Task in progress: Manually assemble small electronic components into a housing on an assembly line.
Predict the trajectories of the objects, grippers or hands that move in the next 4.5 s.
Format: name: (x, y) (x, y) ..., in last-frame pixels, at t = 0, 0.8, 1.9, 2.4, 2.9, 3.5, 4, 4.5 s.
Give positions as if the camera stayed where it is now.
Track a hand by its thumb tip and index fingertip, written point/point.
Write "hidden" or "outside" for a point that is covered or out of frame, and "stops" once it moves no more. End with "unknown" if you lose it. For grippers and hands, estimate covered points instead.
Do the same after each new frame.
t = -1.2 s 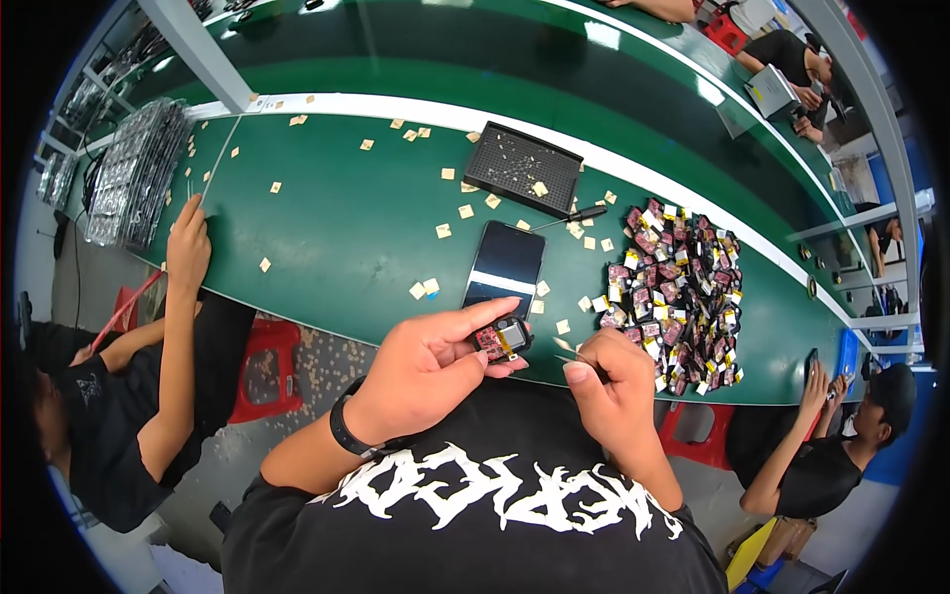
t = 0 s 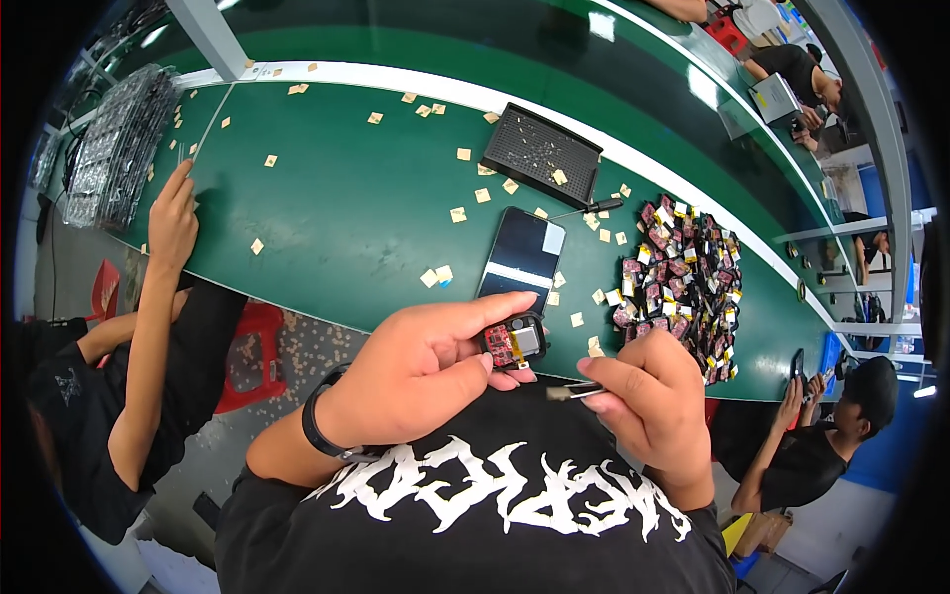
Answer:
small black housing with red circuit board: (514, 342) (537, 344) (538, 368) (542, 374) (540, 372) (539, 378) (536, 393) (534, 387)
metal tweezers: (585, 391) (564, 371) (553, 398) (559, 400) (557, 400) (556, 408) (550, 419) (549, 415)
left hand: (482, 359)/(529, 297) (489, 361)/(556, 306) (497, 381)/(562, 333) (485, 373)/(557, 337) (495, 380)/(560, 331) (491, 388)/(555, 336) (484, 396)/(549, 354) (481, 393)/(546, 351)
right hand: (579, 406)/(584, 370) (598, 389)/(595, 361) (585, 411)/(580, 381) (589, 411)/(594, 391) (586, 409)/(592, 391) (587, 418)/(584, 389) (583, 429)/(578, 401) (579, 429)/(575, 398)

